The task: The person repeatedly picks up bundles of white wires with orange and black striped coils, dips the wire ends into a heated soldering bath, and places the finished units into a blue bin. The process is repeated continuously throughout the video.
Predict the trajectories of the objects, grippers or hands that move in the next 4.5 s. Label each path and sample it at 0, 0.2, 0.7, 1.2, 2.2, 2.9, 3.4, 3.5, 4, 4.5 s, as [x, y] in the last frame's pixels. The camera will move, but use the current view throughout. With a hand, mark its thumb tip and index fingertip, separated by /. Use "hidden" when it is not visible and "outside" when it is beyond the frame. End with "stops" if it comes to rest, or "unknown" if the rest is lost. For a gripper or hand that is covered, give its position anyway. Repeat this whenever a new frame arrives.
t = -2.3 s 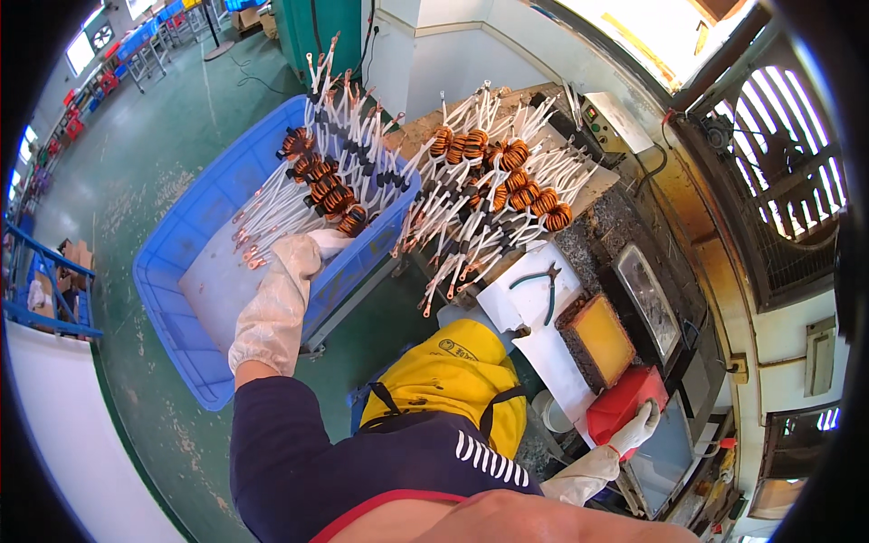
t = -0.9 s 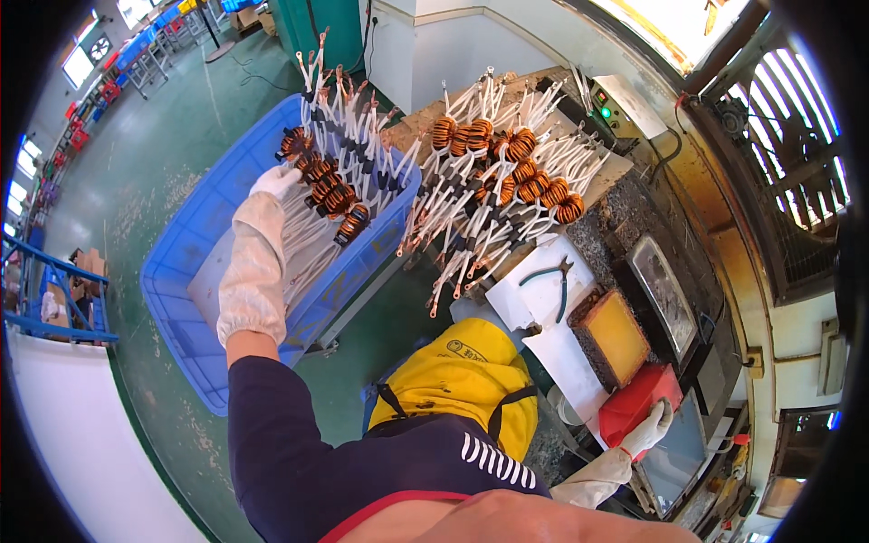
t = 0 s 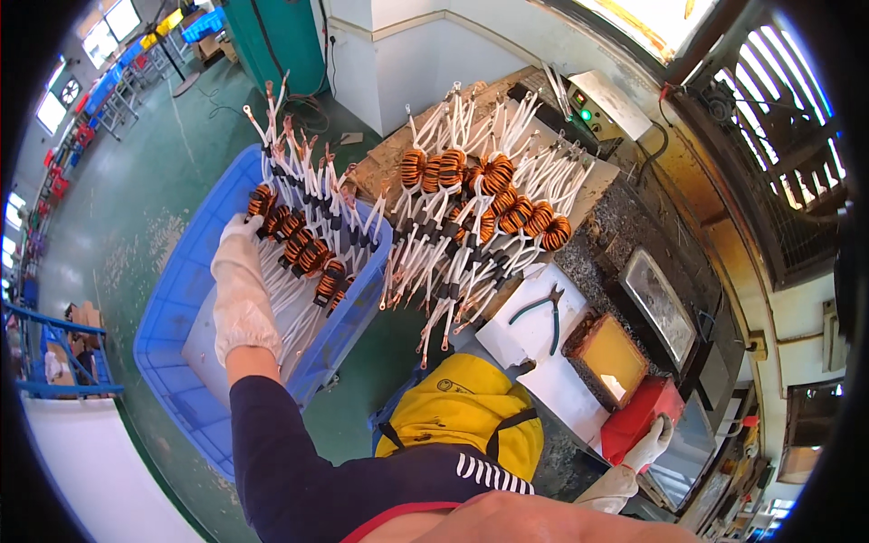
orange and black coil with white wires: [261, 202] [247, 207] [176, 210] [532, 506] [546, 480] [527, 489] [554, 483] [566, 485] [590, 491] [531, 480]
left hand: [258, 217]/[249, 217] [238, 211]/[237, 215] [156, 210]/[155, 225] [509, 439]/[497, 433] [514, 387]/[521, 408] [500, 387]/[500, 404] [511, 409]/[523, 413] [523, 416]/[539, 420] [566, 428]/[571, 436] [502, 429]/[508, 427]
right hand: [661, 421]/[662, 416] [662, 419]/[664, 413] [666, 410]/[668, 400] [499, 455]/[525, 429] [516, 466]/[529, 453] [504, 475]/[521, 467] [529, 472]/[544, 463] [540, 472]/[555, 464] [559, 483]/[575, 477] [506, 474]/[517, 461]

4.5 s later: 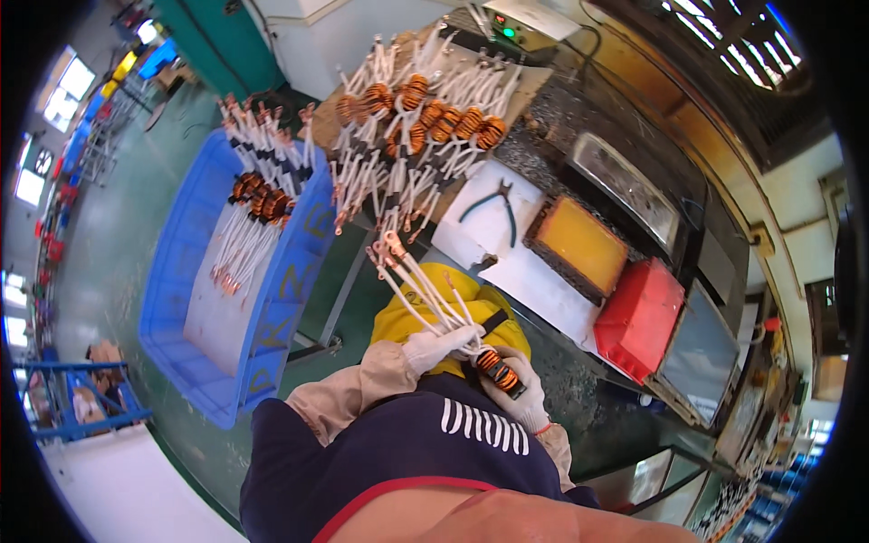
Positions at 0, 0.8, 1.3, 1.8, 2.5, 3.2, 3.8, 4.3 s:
orange and black coil with white wires: [498, 372] [597, 352] [636, 375] [630, 370] [613, 366] [585, 349] [585, 338] [593, 342]
left hand: [472, 331]/[482, 332] [572, 279]/[587, 299] [617, 306]/[626, 326] [613, 308]/[621, 325] [602, 303]/[613, 318] [579, 274]/[590, 294] [574, 306]/[590, 314] [580, 308]/[596, 317]
right hand: [488, 383]/[496, 366] [576, 361]/[629, 344] [623, 380]/[661, 366] [619, 375]/[655, 362] [613, 373]/[630, 366] [605, 351]/[605, 338] [604, 341]/[599, 332] [614, 345]/[611, 338]

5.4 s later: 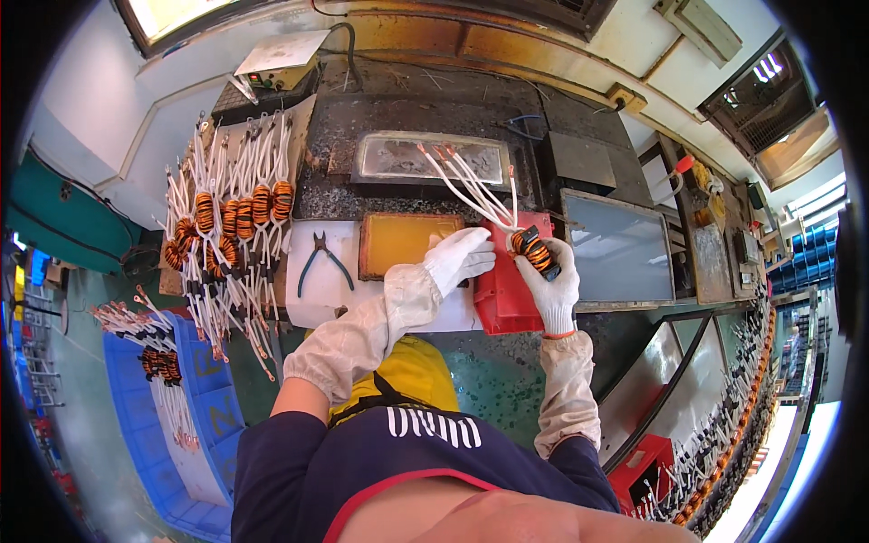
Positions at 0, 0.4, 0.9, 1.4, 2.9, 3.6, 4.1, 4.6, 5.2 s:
orange and black coil with white wires: [534, 251] [549, 227] [546, 227] [528, 216] [516, 206] stops
left hand: [483, 234]/[487, 232] [515, 224]/[540, 223] [518, 227]/[533, 221] [503, 214]/[523, 207] unknown
right hand: [522, 258]/[545, 241] [536, 234]/[560, 213] [533, 231]/[556, 214] [516, 222]/[541, 202] [502, 215]/[530, 195] stops

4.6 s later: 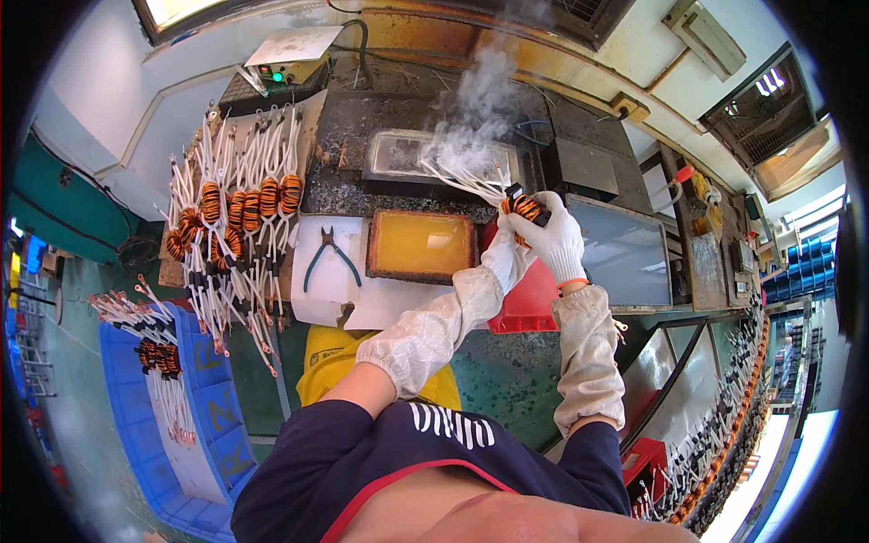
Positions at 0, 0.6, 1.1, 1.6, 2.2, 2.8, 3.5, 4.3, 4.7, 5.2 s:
orange and black coil with white wires: [524, 209] [525, 209] [524, 209] [543, 221] [562, 242] [544, 224] [530, 217] stops
left hand: [505, 215]/[523, 206] [504, 214]/[524, 208] [503, 215]/[522, 207] [522, 225]/[534, 220] [549, 249]/[551, 250] [524, 224]/[537, 215] [514, 219]/[530, 211] stops

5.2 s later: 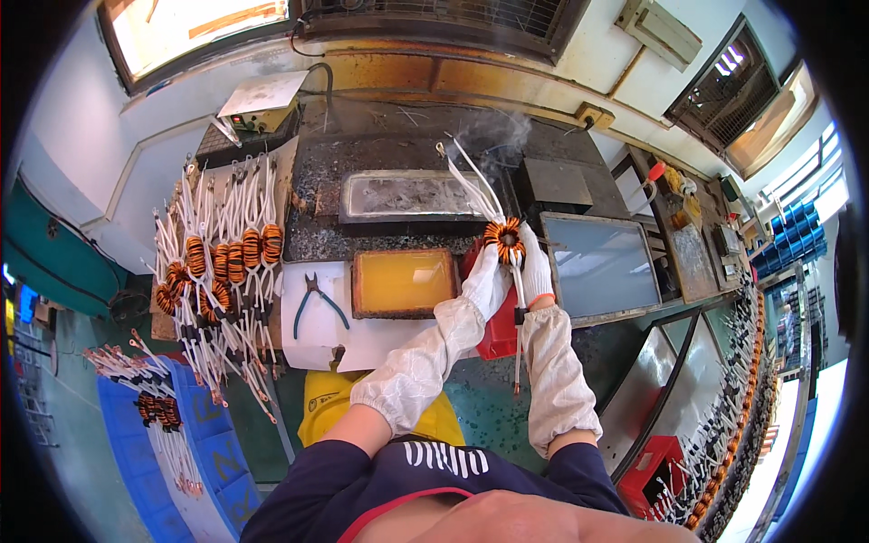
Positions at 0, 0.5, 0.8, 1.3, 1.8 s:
right hand: [528, 228]/[513, 229] [528, 229]/[514, 230] [529, 230]/[518, 230] [535, 236]/[522, 232] [538, 247]/[524, 235]

